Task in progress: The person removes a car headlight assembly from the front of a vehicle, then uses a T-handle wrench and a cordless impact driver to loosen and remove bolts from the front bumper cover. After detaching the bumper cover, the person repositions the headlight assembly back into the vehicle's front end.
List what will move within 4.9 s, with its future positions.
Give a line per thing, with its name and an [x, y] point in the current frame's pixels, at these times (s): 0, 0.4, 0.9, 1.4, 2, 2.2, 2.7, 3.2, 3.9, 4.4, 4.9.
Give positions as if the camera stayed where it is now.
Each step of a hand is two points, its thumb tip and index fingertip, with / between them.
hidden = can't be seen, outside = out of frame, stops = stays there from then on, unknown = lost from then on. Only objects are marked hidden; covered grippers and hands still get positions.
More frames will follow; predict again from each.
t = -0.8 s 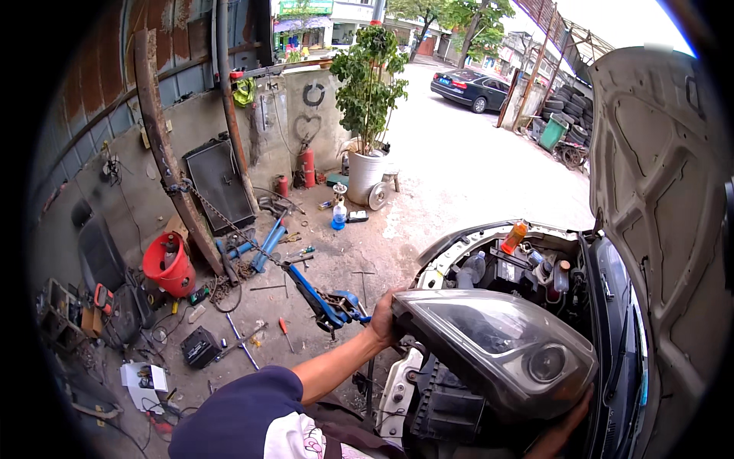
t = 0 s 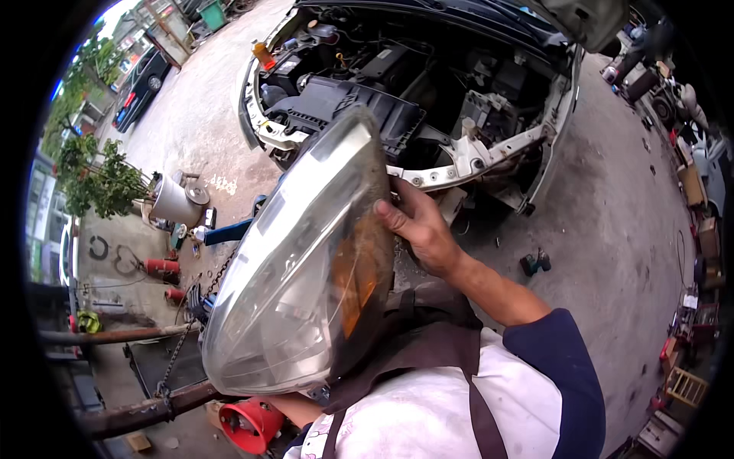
car headlight assembly: [304, 264] [328, 380] [429, 340] [456, 272] [473, 264] [475, 259] [492, 253] [488, 251] [488, 248] [483, 254] [489, 246]
left hand: [212, 347]/[217, 327] [238, 452]/[238, 432] [282, 375]/[294, 359] [341, 275]/[353, 274] [371, 257]/[385, 262] [377, 257]/[391, 263] [392, 245]/[399, 254] [391, 242]/[396, 252] [387, 243]/[395, 249] stops
right hand: [415, 203]/[397, 190] [396, 332]/[374, 315] [522, 295]/[502, 291] [542, 248]/[528, 247] [550, 247]/[539, 244] [553, 240]/[542, 238] [562, 228]/[552, 225] [559, 228]/[549, 227] [556, 220]/[544, 237] [555, 225]/[544, 241] [558, 213]/[547, 234]

